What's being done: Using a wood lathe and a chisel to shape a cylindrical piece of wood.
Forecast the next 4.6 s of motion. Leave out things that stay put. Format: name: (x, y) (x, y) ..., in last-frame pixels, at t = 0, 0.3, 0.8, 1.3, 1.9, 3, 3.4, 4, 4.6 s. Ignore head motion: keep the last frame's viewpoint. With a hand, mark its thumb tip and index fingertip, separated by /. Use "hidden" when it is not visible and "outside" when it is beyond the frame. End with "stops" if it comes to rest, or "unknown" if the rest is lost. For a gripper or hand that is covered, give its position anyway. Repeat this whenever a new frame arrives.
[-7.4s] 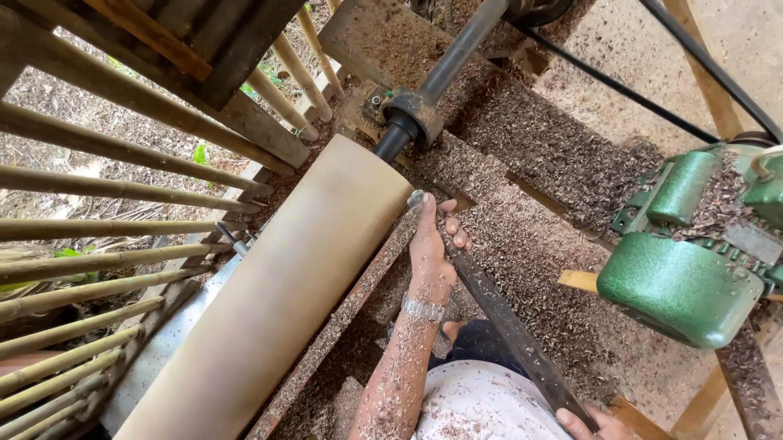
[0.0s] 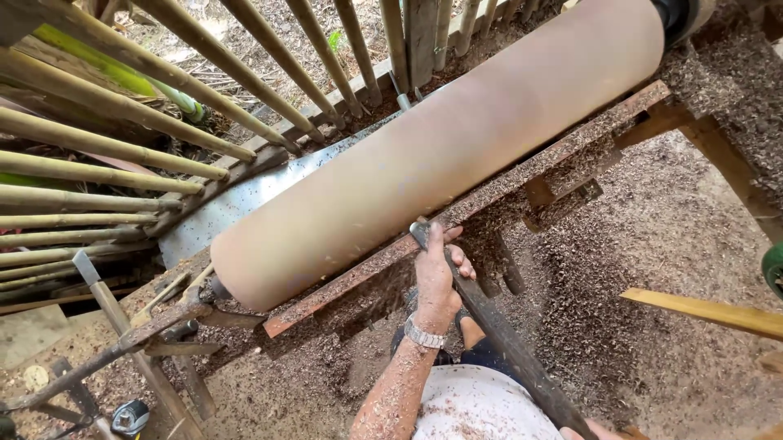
long dark-handled woodturning chisel: (499, 330) (496, 330) (496, 331) (491, 334) (486, 335) (497, 332) (524, 319) (517, 317) (511, 321)
left hand: (433, 225)/(461, 231) (432, 225)/(461, 232) (431, 224)/(460, 231) (435, 225)/(461, 233) (432, 227)/(458, 234) (433, 225)/(459, 231) (457, 207)/(481, 212) (447, 210)/(473, 216) (444, 213)/(472, 220)
right hand: (564, 426)/(568, 414) (565, 423)/(567, 412) (558, 427)/(556, 415) (549, 431)/(552, 415) (545, 430)/(548, 420) unknown

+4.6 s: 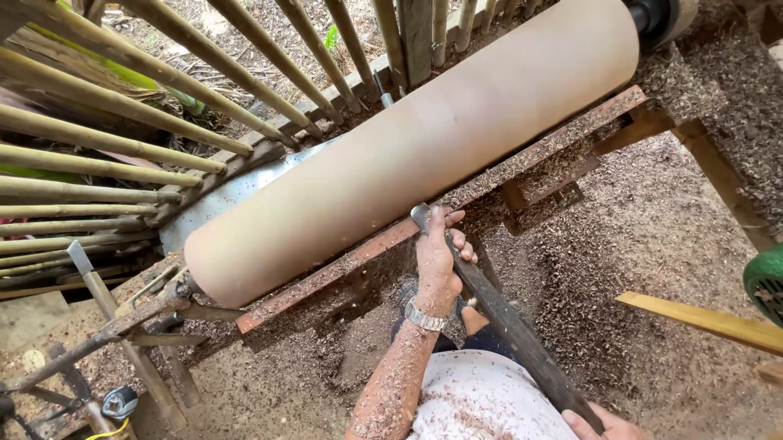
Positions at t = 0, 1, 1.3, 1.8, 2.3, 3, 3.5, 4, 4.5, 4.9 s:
long dark-handled woodturning chisel: (503, 318) (499, 321) (496, 322) (492, 324) (491, 326) (488, 329) (521, 312) (517, 310) stops
left hand: (433, 210)/(462, 217) (429, 214)/(458, 220) (427, 215)/(457, 223) (424, 217)/(453, 223) (425, 218)/(454, 226) (419, 219)/(448, 228) (461, 197)/(486, 205) (450, 198)/(478, 204) stops
right hand: (567, 412)/(570, 398) (564, 417)/(566, 407) (561, 420)/(566, 409) (557, 421)/(560, 410) (560, 425)/(560, 408) (550, 420)/(555, 407) (573, 403)/(573, 392) (574, 402)/(575, 389) (572, 406)/(575, 392) (569, 406)/(574, 390)

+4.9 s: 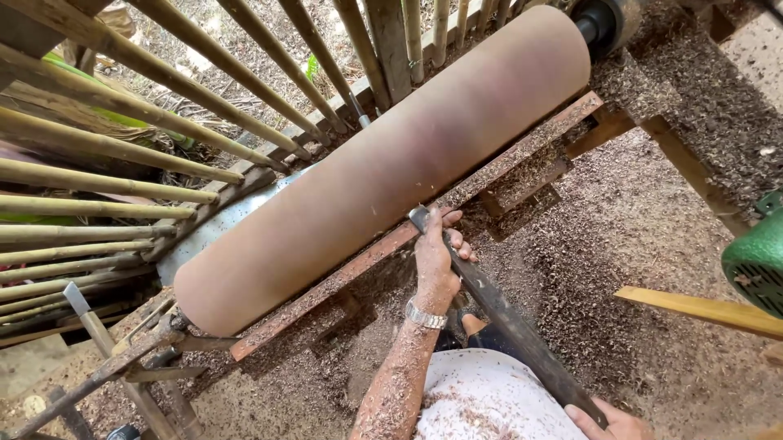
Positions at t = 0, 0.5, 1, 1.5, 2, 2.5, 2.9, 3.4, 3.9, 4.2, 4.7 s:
long dark-handled woodturning chisel: (507, 318) (504, 319) (500, 321) (498, 322) (498, 325) (495, 326) (493, 330) (488, 330) (523, 312) stops
left hand: (432, 210)/(460, 216) (429, 213)/(457, 218) (426, 215)/(455, 221) (426, 215)/(455, 222) (425, 218)/(454, 224) (424, 219)/(453, 226) (424, 221)/(452, 228) (411, 225)/(439, 232) (451, 204)/(477, 211) stops
right hand: (573, 410)/(577, 393) (573, 411)/(577, 399) (569, 415)/(573, 409) (566, 419)/(564, 408) (563, 420)/(569, 404) (560, 421)/(566, 406) (559, 422)/(564, 409) (557, 417)/(565, 404) (587, 400)/(585, 388) (593, 402)/(594, 387) (591, 406)/(592, 394)

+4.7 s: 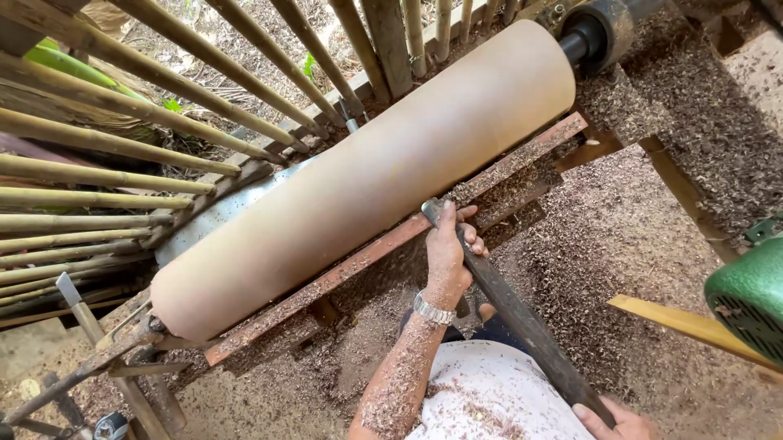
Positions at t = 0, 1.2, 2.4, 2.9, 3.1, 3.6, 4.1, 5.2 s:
long dark-handled woodturning chisel: (516, 313) (507, 316) (503, 321) (498, 323) (499, 323) (497, 325) (522, 311) (541, 303)
left hand: (446, 204)/(474, 212) (437, 208)/(466, 215) (432, 212)/(461, 220) (428, 214)/(457, 222) (427, 214)/(457, 224) (421, 218)/(451, 227) (445, 207)/(474, 214) (471, 194)/(500, 202)
right hand: (579, 409)/(581, 397) (572, 411)/(580, 398) (566, 414)/(570, 399) (564, 415)/(574, 398) (563, 414)/(573, 399) (563, 414)/(567, 398) (582, 400)/(584, 386) (604, 400)/(607, 385)

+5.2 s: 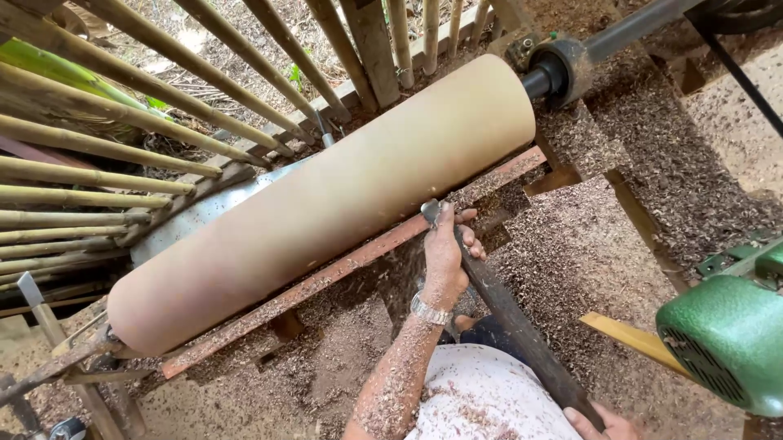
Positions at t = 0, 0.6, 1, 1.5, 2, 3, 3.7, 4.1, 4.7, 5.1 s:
long dark-handled woodturning chisel: (510, 315) (506, 319) (505, 321) (501, 323) (499, 323) (510, 311) (545, 290) (542, 297) stops
left hand: (444, 207)/(472, 216) (442, 211)/(469, 221) (439, 212)/(469, 223) (436, 213)/(466, 223) (432, 215)/(463, 225) (438, 206)/(467, 212) (483, 175)/(511, 186) (487, 178)/(514, 190) (487, 180)/(512, 191) (483, 184)/(510, 194)
right hand: (569, 412)/(573, 397) (565, 414)/(569, 400) (565, 416)/(569, 404) (562, 417)/(566, 404) (559, 417)/(563, 405) (571, 403)/(575, 387) (603, 383)/(605, 370) (600, 394)/(601, 380) (597, 399)/(600, 385) (593, 401)/(596, 387)

